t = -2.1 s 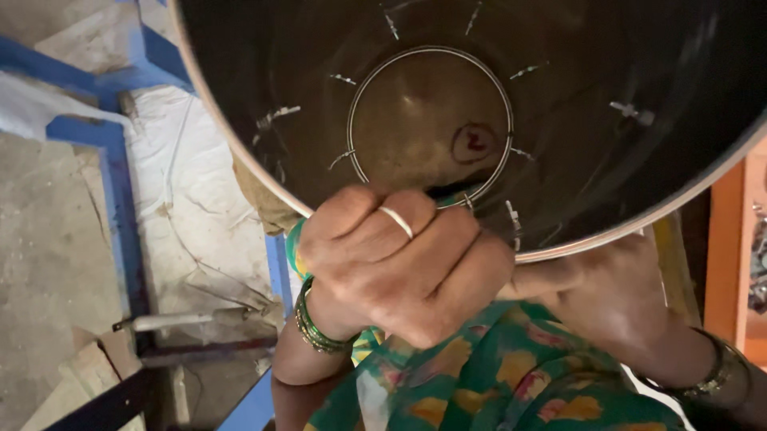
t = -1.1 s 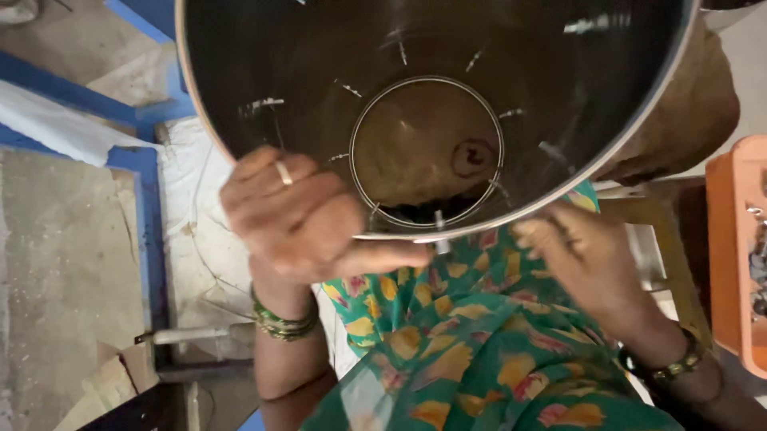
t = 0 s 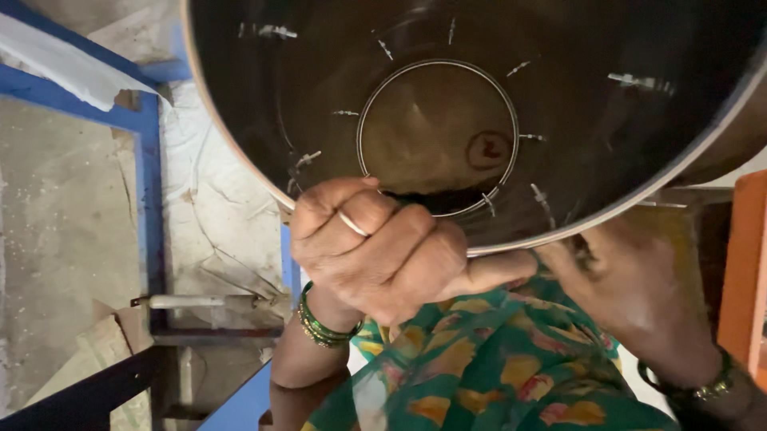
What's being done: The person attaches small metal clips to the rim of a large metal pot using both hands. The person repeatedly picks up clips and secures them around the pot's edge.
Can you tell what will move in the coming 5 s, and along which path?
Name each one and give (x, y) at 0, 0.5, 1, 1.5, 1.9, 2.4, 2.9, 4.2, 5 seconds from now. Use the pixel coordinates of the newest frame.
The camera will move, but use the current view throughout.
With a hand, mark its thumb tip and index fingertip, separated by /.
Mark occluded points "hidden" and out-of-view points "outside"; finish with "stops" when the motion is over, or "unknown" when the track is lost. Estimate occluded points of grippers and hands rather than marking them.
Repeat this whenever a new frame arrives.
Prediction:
large steel cylindrical pot with clips: (461, 96) (456, 98) (487, 93) (434, 78) (446, 79) (453, 79) (448, 80) (455, 89) (423, 85)
left hand: (529, 238)/(433, 241) (549, 234)/(462, 240) (473, 250)/(377, 220) (572, 216)/(515, 186) (580, 207)/(505, 220) (553, 218)/(484, 212) (541, 217)/(469, 219) (529, 273)/(426, 245) (575, 212)/(521, 212)
right hand: (554, 235)/(561, 231) (576, 230)/(571, 234) (541, 231)/(510, 247) (592, 156)/(616, 134) (610, 138)/(606, 137) (583, 176)/(593, 161) (597, 159)/(587, 174) (579, 192)/(568, 234) (523, 250)/(510, 254)

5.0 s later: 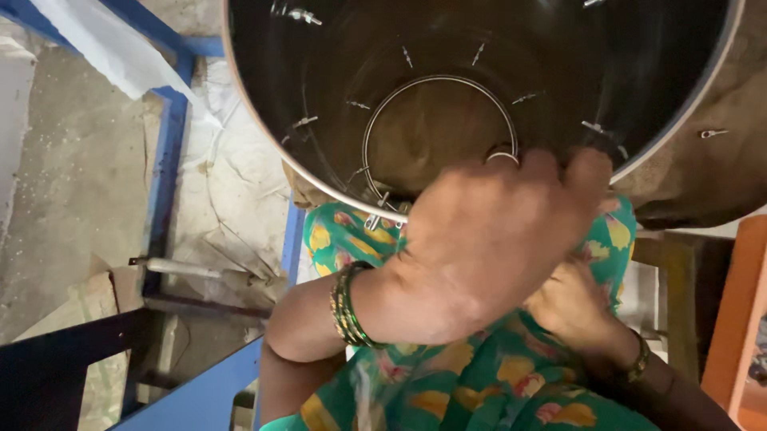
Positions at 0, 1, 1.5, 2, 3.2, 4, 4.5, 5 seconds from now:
large steel cylindrical pot with clips: (467, 86) (477, 82) (496, 61) (441, 68) (444, 83) (460, 86) (448, 91) (450, 100)
left hand: (596, 208)/(548, 198) (594, 171)/(598, 169) (604, 203)/(542, 189) (547, 196)/(485, 180) (559, 200)/(490, 203) (614, 169)/(576, 169) (533, 213)/(493, 191) (517, 215)/(503, 202)
right hand: (533, 261)/(520, 263) (531, 244)/(542, 239) (564, 229)/(555, 220) (540, 200)/(521, 206) (536, 215)/(551, 205) (564, 173)/(571, 176) (539, 220)/(550, 217) (548, 233)/(560, 237)

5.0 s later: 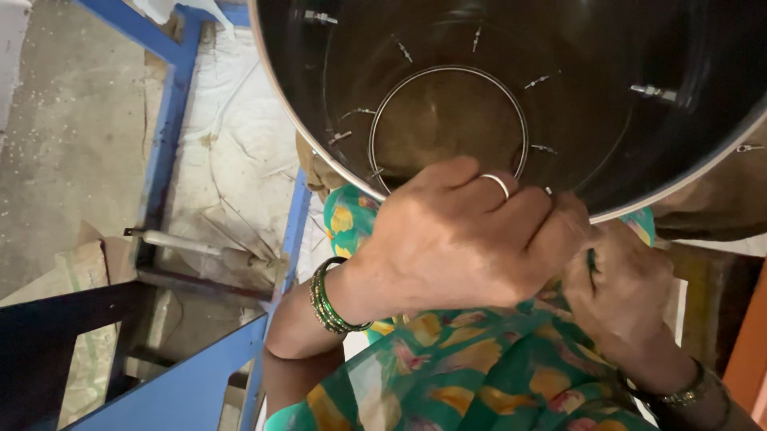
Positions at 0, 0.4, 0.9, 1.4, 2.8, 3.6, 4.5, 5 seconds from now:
left hand: (562, 219)/(547, 204) (544, 233)/(551, 213) (508, 218)/(516, 224) (536, 241)/(520, 208) (541, 228)/(509, 211) (530, 238)/(499, 213) (565, 216)/(529, 187) (533, 259)/(435, 218)
right hand: (572, 236)/(585, 240) (587, 233)/(557, 233) (561, 256)/(558, 285) (539, 260)/(538, 240) (512, 241)/(636, 207) (557, 215)/(605, 182) (541, 261)/(545, 244) (549, 235)/(546, 221)

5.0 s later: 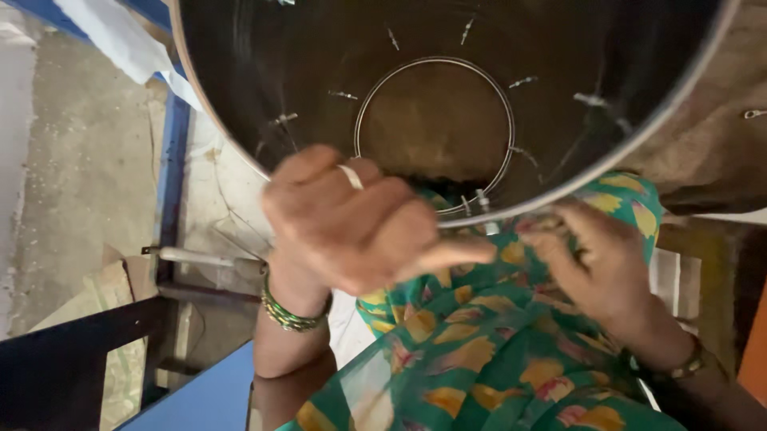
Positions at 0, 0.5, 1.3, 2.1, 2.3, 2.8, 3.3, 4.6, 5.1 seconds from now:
large steel cylindrical pot with clips: (446, 90) (405, 72) (458, 64) (452, 68) (454, 71) (453, 56) (426, 73) (421, 56) (417, 50)
left hand: (504, 262)/(402, 229) (612, 149)/(560, 131) (586, 173)/(497, 196) (586, 167)/(500, 200) (595, 169)/(503, 206) (592, 159)/(522, 169) (383, 110)/(336, 148) (390, 89)/(344, 135) (592, 102)/(533, 117)
right hand: (540, 229)/(536, 215) (569, 148)/(588, 125) (528, 206)/(533, 208) (542, 207)/(547, 213) (545, 202)/(536, 215) (540, 191)/(532, 211) (570, 188)/(539, 200) (564, 162)/(532, 179) (570, 141)/(543, 154)

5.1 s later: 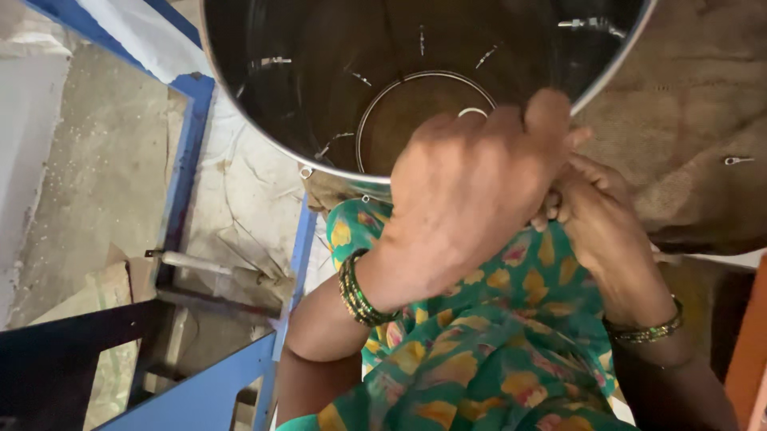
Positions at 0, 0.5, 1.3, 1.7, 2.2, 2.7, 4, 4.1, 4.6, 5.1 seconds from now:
large steel cylindrical pot with clips: (425, 78) (435, 86) (440, 83) (438, 72) (406, 82) (433, 89) (428, 54) (428, 49) (422, 46) (424, 43)
left hand: (578, 128)/(527, 139) (542, 146)/(537, 170) (555, 149)/(551, 166) (569, 133)/(553, 141) (444, 168)/(376, 163) (603, 112)/(578, 103) (603, 100)/(578, 64) (616, 100)/(581, 60) (605, 90)/(578, 53) (582, 90)/(584, 49)
right hand: (562, 168)/(537, 179) (560, 192)/(554, 186) (557, 194)/(560, 191) (581, 166)/(564, 164) (548, 180)/(534, 191) (585, 150)/(609, 126) (580, 130)/(591, 121) (575, 127)/(586, 138) (578, 113)/(576, 126) (594, 123)/(571, 135)

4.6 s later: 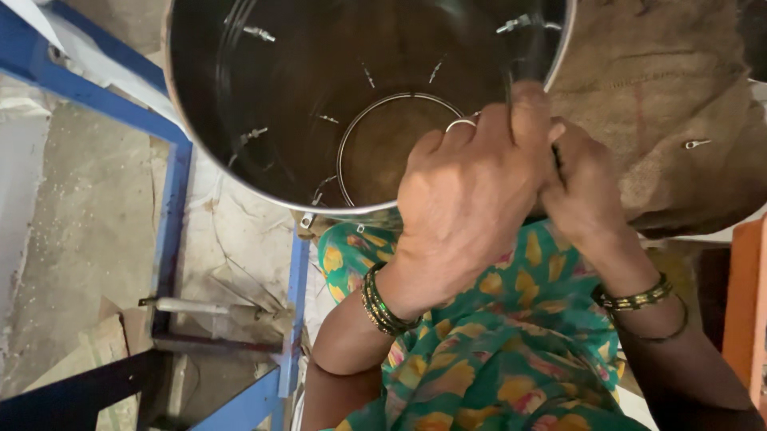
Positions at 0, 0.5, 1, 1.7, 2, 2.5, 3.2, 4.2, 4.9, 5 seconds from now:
large steel cylindrical pot with clips: (372, 90) (374, 86) (364, 76) (375, 77) (350, 86) (368, 92) (369, 108) (374, 101) (369, 82) (371, 82)
left hand: (546, 123)/(514, 92) (524, 125)/(518, 89) (513, 154)/(464, 154) (550, 107)/(515, 113) (501, 172)/(441, 166) (468, 180)/(415, 201) (337, 177)/(300, 199) (506, 152)/(459, 183) (520, 137)/(490, 154) (522, 135)/(489, 151)
right hand: (535, 135)/(536, 146) (553, 141)/(531, 156) (510, 156)/(494, 186) (550, 97)/(549, 95) (513, 140)/(513, 125) (474, 204)/(479, 190) (435, 244)/(448, 253) (516, 171)/(501, 194) (513, 163)/(498, 190) (512, 160)/(498, 188)

